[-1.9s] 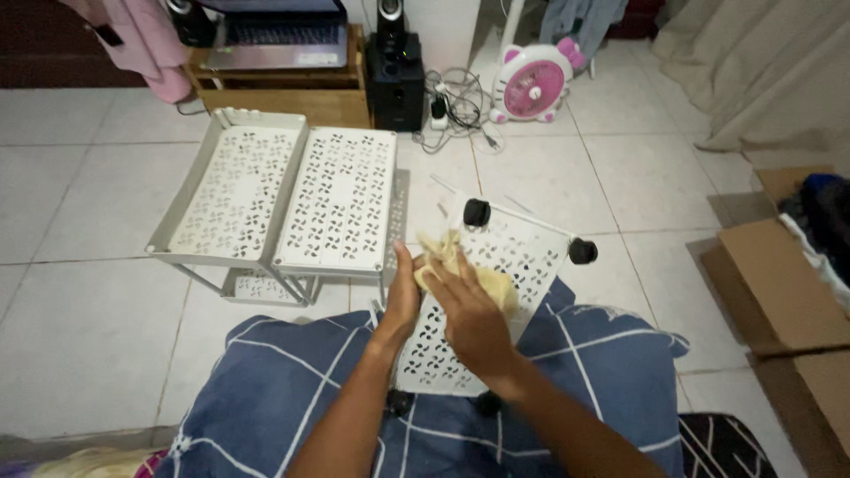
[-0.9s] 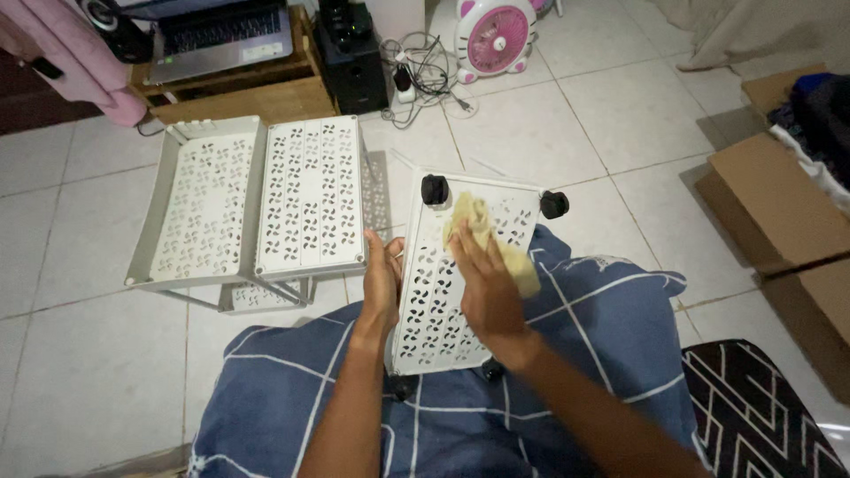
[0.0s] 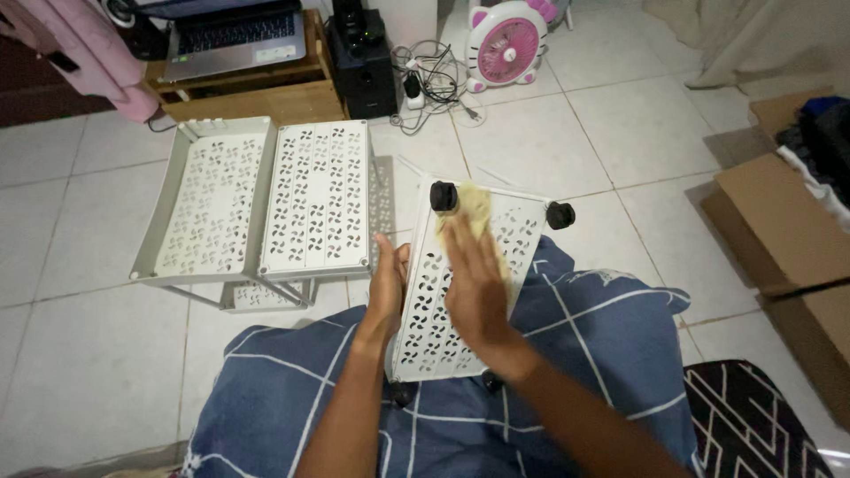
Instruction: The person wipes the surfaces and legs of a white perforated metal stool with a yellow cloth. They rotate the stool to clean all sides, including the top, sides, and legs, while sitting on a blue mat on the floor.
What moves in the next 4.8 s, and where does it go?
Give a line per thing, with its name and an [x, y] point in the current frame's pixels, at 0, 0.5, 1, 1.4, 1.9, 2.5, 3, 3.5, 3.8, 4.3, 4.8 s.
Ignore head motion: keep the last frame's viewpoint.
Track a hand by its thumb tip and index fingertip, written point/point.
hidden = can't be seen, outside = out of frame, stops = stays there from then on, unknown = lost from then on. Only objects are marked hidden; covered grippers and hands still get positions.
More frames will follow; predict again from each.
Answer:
yellow cloth: [470, 228] [452, 320] [440, 381] [505, 211] [477, 313] [519, 217] [496, 295] [453, 377] [516, 236] [470, 281] [452, 308]
left hand: [380, 236]/[436, 245] [373, 239]/[425, 253] [374, 238]/[420, 255] [414, 243]/[429, 258] [429, 251]/[434, 262] [436, 251]/[438, 256] [434, 250]/[437, 260] [433, 251]/[435, 261] [434, 252]/[435, 263] [405, 242]/[430, 252] [397, 240]/[431, 258]
right hand: [461, 257]/[443, 218] [439, 359]/[415, 325] [440, 407]/[414, 393] [521, 246]/[506, 207] [475, 354]/[449, 313] [511, 262]/[521, 217] [490, 343]/[491, 293] [465, 402]/[443, 366] [527, 266]/[514, 218] [463, 326]/[439, 282] [479, 318]/[450, 297]

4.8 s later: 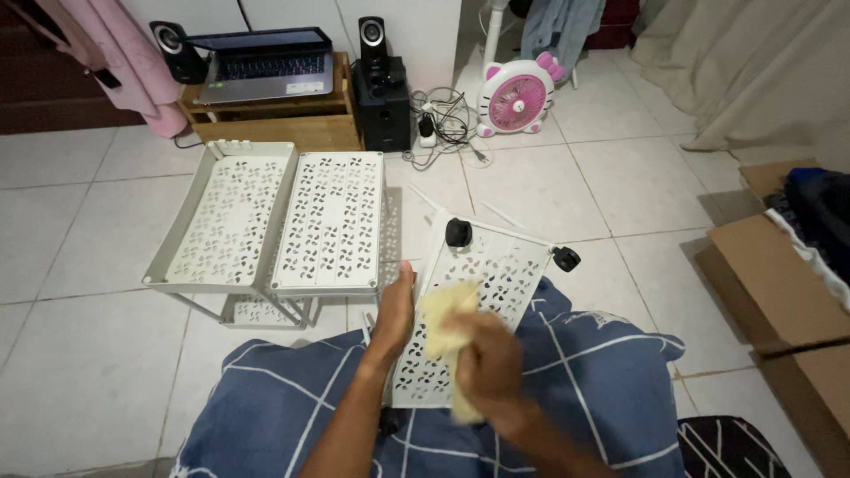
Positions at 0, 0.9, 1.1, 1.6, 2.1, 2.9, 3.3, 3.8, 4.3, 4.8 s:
white perforated rack tier with black wheels: [462, 319] [465, 323] [463, 322] [465, 318] [468, 314] [458, 313] [448, 290] [459, 288] stops
yellow cloth: [450, 332] [428, 363] [417, 384] [502, 235] [453, 313] [477, 254] [453, 330] [541, 262] [546, 253] [552, 245]
left hand: [403, 265]/[432, 285] [424, 275]/[432, 289] [437, 283]/[426, 265] [437, 283]/[425, 255] [427, 281]/[418, 255] [418, 279]/[411, 259] [397, 265]/[390, 246] [394, 252]/[411, 264] [411, 266]/[409, 244] [407, 270]/[409, 250]
right hand: [475, 343]/[449, 321] [439, 409]/[413, 378] [438, 407]/[419, 397] [501, 271]/[484, 240] [453, 367]/[434, 332] [465, 283]/[450, 251] [478, 357]/[464, 347] [543, 262]/[530, 254] [529, 277]/[506, 276] [563, 239]/[563, 227]

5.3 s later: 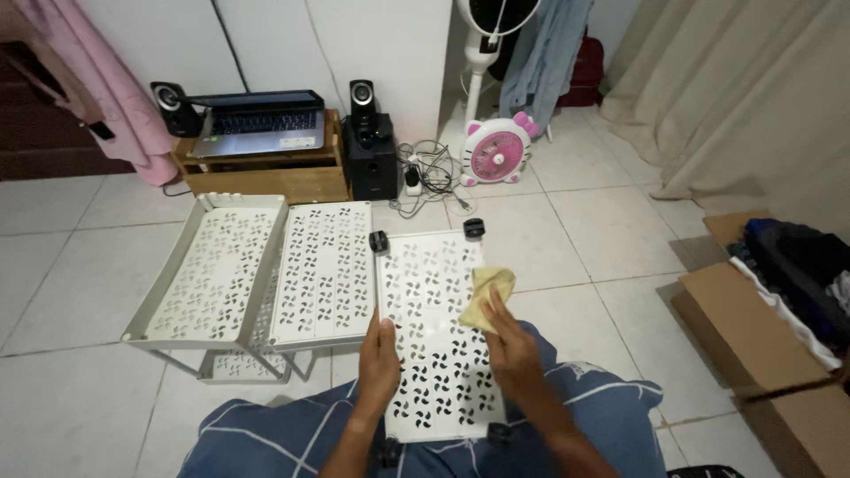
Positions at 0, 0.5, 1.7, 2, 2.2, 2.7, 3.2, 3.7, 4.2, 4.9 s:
yellow cloth: [487, 297] [515, 354] [478, 292] [475, 289] [485, 301] [516, 291] [460, 332] [494, 281] [477, 272] [509, 379]
right hand: [489, 332]/[485, 304] [525, 358]/[525, 371] [483, 329]/[485, 298] [478, 328]/[478, 296] [487, 342]/[486, 310] [529, 312]/[520, 287] [481, 372]/[460, 343] [523, 298]/[516, 271] [485, 303]/[477, 277] [524, 376]/[503, 359]

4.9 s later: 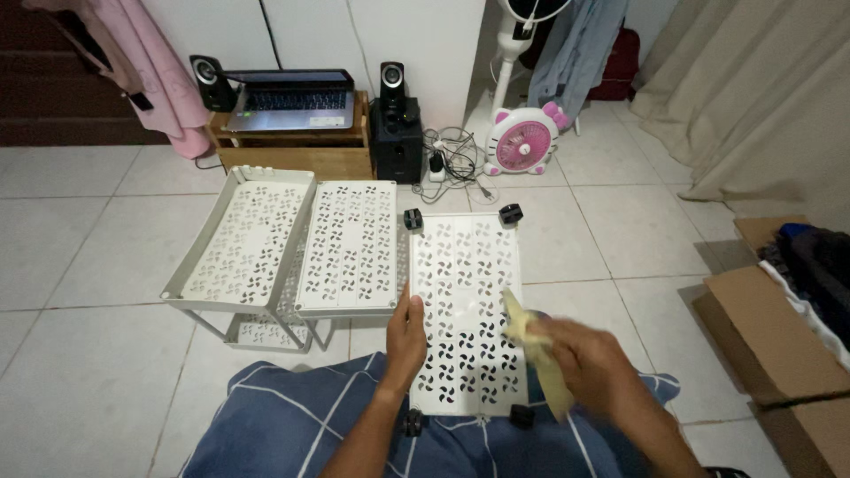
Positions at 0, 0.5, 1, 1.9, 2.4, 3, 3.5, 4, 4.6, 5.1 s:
white perforated rack tier with black wheels: [466, 312] [463, 309] [466, 312] [473, 309] [479, 308] [481, 290] [480, 282] [482, 264] [456, 255] [462, 287]
yellow cloth: [534, 345] [456, 288] [455, 360] [453, 336] [461, 378] [481, 288] [458, 333] [460, 289] [517, 260] [468, 300]
left hand: [416, 297]/[412, 280] [412, 297]/[408, 277] [413, 298]/[408, 280] [412, 298]/[416, 281] [443, 314]/[425, 285] [447, 328]/[430, 299] [423, 318]/[435, 302] [436, 315]/[444, 297] [445, 302]/[419, 270] [425, 303]/[411, 279]
right hand: [549, 343]/[529, 326] [476, 342]/[443, 312] [482, 371]/[462, 364] [475, 384]/[440, 363] [490, 402]/[462, 378] [502, 330]/[484, 304] [455, 392]/[450, 352] [484, 335]/[467, 311] [539, 274]/[545, 256] [474, 332]/[450, 281]

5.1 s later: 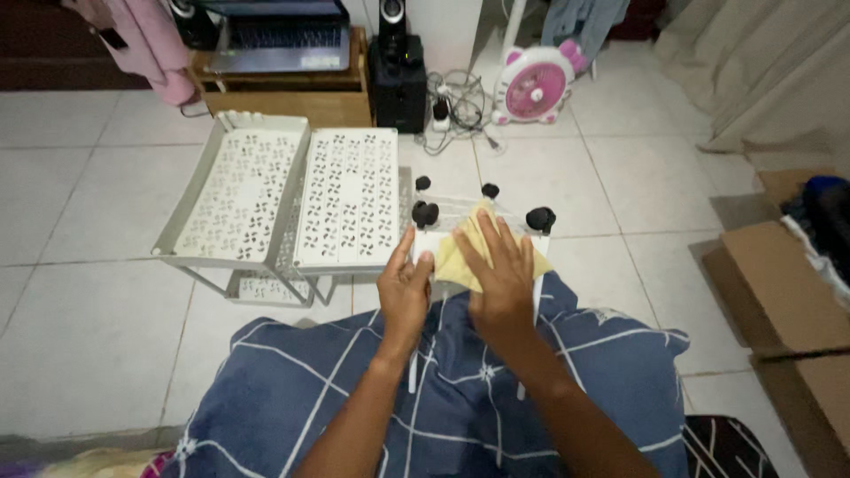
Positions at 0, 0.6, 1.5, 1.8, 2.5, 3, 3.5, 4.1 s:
white perforated rack tier with black wheels: [470, 236] [470, 227] [489, 237] [490, 236] [478, 230] [488, 231] [482, 231] [475, 235]
yellow cloth: [478, 252] [555, 263] [522, 262] [529, 274] [486, 258] [541, 274] [516, 297] [508, 316]
left hand: [429, 255]/[413, 228] [428, 246]/[412, 220] [445, 255]/[442, 231] [447, 257]/[440, 231] [428, 251]/[422, 225] [445, 253]/[432, 223] [443, 249]/[413, 226] [433, 254]/[414, 230]
right hand: [485, 286]/[459, 232] [564, 271]/[575, 251] [524, 282]/[514, 241] [531, 285]/[547, 239] [504, 276]/[491, 234] [541, 284]/[550, 246] [522, 313]/[524, 273] [513, 335]/[515, 296]

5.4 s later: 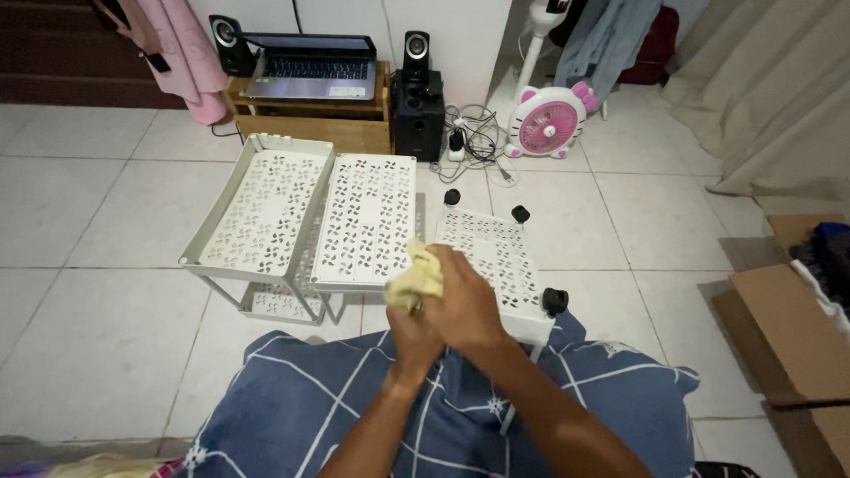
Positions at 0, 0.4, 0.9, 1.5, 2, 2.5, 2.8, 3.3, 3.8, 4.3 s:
white perforated rack tier with black wheels: [486, 268] [489, 269] [492, 270] [492, 271] [494, 269] [492, 273] [494, 273] [501, 278] stops
yellow cloth: [416, 276] [457, 261] [438, 263] [481, 271] [478, 274] [471, 279] [468, 307] [476, 327] [475, 381] [562, 342]
left hand: [444, 293]/[441, 282] [452, 288]/[435, 265] [452, 288]/[439, 271] [457, 287]/[436, 264] [431, 284]/[420, 268] [413, 279]/[430, 273] [413, 278]/[434, 277] [426, 275]/[444, 266] stops
right hand: [432, 292]/[433, 252] [455, 255]/[462, 235] [439, 269]/[445, 237] [485, 285]/[493, 245] [484, 288]/[492, 244] [476, 286]/[479, 260] [485, 312]/[457, 283] [460, 336]/[467, 312] [489, 401]/[469, 375] [548, 348]/[572, 315]

